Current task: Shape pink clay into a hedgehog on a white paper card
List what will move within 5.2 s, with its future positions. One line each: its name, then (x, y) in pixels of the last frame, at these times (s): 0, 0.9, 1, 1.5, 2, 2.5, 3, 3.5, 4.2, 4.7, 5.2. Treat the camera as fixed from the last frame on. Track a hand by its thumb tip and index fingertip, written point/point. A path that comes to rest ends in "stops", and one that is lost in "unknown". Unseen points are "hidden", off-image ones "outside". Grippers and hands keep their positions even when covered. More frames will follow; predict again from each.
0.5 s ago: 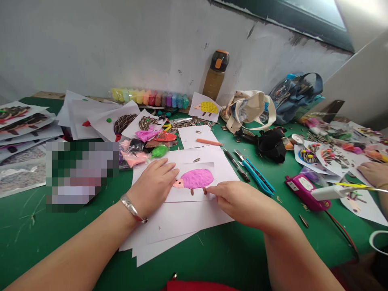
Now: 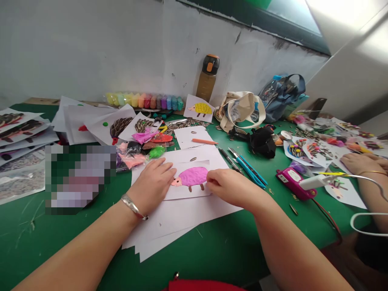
right hand: (210, 184)/(214, 192) (203, 184)/(210, 190) (204, 185)/(210, 190) (207, 182)/(209, 190) (207, 183)/(209, 189) (207, 182)/(209, 190) (204, 183)/(211, 189) (204, 182)/(209, 189) (203, 187)/(211, 191) (202, 191)/(188, 193) (201, 191)/(188, 191)

